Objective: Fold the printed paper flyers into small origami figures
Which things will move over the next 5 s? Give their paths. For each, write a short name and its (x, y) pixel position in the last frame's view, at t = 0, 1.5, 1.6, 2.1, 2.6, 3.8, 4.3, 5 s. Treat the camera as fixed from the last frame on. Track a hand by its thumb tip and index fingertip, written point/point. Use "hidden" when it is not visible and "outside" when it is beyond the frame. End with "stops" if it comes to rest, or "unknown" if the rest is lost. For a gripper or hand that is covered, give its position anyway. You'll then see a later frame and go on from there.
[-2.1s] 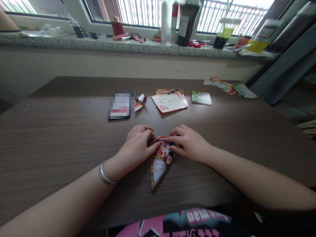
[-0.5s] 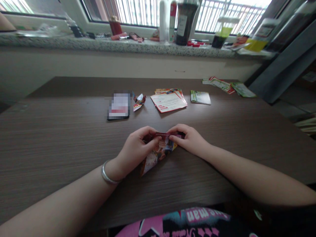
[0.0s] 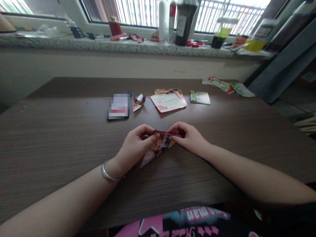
colorful printed paper flyer: (157, 146) (161, 143) (158, 150) (157, 157) (158, 154) (159, 148) (170, 136) (169, 136)
left hand: (161, 135)/(155, 136) (157, 143)/(159, 132) (154, 140)/(152, 126) (155, 143)/(149, 137) (155, 134)/(158, 137) (161, 135)/(157, 134) (172, 123)/(169, 124) (168, 126)/(167, 128)
right hand: (171, 138)/(169, 134) (175, 151)/(170, 152) (176, 154)/(170, 155) (174, 156)/(169, 154) (171, 144)/(168, 144) (169, 138)/(168, 139) (178, 128)/(181, 131) (176, 129)/(179, 131)

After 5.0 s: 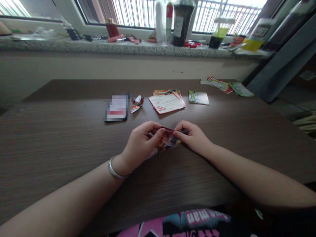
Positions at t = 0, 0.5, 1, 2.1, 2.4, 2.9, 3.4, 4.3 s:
colorful printed paper flyer: (165, 141) (164, 141) (161, 140) (161, 143) stops
left hand: (164, 131)/(163, 133) (161, 128)/(159, 134) (157, 125)/(154, 130) (158, 131)/(155, 134) (156, 131)/(153, 134) (155, 131)/(153, 133) stops
right hand: (173, 133)/(175, 135) (173, 133)/(172, 132) (176, 131)/(175, 131) (175, 133)/(179, 137) (175, 132)/(177, 134) (170, 136)/(167, 135) (170, 136)/(166, 134) (169, 150)/(166, 151)

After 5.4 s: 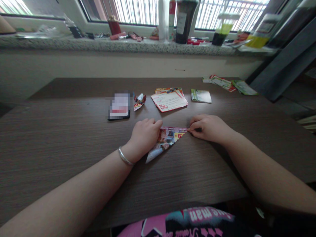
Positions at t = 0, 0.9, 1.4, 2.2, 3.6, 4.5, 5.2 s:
colorful printed paper flyer: (165, 139) (165, 140) (170, 124) (171, 122) (170, 124) (170, 124) (169, 122)
left hand: (158, 128)/(158, 129) (158, 127)/(158, 129) (158, 120)/(160, 117) (169, 139)/(174, 132) (145, 136)/(152, 139) unknown
right hand: (191, 131)/(190, 133) (179, 149)/(171, 148) (179, 136)/(172, 133) (178, 133)/(174, 132) (179, 134)/(175, 133) (179, 134)/(175, 133) (176, 135)/(169, 132)

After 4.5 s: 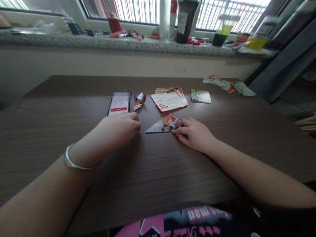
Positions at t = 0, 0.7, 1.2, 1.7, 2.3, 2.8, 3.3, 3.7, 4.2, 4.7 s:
colorful printed paper flyer: (168, 124) (166, 122) (167, 124) (169, 125) (169, 126) (170, 126) (168, 126) (168, 137) (174, 141) (167, 135)
right hand: (176, 134)/(173, 134) (173, 136)/(166, 133) (180, 135)/(174, 133) (191, 133)/(186, 135) (198, 132)/(192, 136) unknown

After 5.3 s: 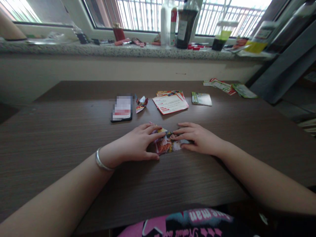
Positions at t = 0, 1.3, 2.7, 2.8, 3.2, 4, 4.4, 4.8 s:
colorful printed paper flyer: (167, 141) (168, 142) (172, 138) (172, 138) (174, 139) (169, 142) (167, 139) (168, 139)
left hand: (158, 158)/(167, 133) (162, 150)/(164, 146) (165, 145)/(165, 130) (165, 146)/(169, 131) (162, 148)/(172, 137) (164, 168)/(164, 140) (163, 162)/(167, 135) (164, 162)/(169, 133)
right hand: (183, 147)/(173, 140) (180, 151)/(174, 143) (180, 136)/(188, 140) (180, 134)/(188, 139) (184, 130)/(188, 135) (183, 134)/(182, 132) (182, 159)/(170, 146) (178, 156)/(171, 154)

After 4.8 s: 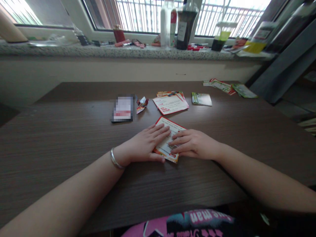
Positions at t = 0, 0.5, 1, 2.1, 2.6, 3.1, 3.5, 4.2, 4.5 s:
colorful printed paper flyer: (169, 140) (171, 141) (173, 150) (179, 154) (177, 152) (175, 152) (174, 154) (174, 158) (177, 162)
left hand: (165, 162)/(169, 133) (164, 149)/(168, 131) (166, 153)/(170, 135) (164, 145)/(170, 143) (165, 141)/(171, 129) (170, 141)/(168, 135) (170, 142)/(165, 137) (170, 143)/(165, 137) (171, 146)/(165, 139)
right hand: (178, 156)/(172, 154) (184, 151)/(179, 155) (186, 148)/(190, 152) (177, 139)/(177, 139) (175, 138)/(175, 137) (175, 137)/(174, 136) (174, 137)/(173, 136) (172, 141)/(171, 138) (173, 140)/(174, 138)

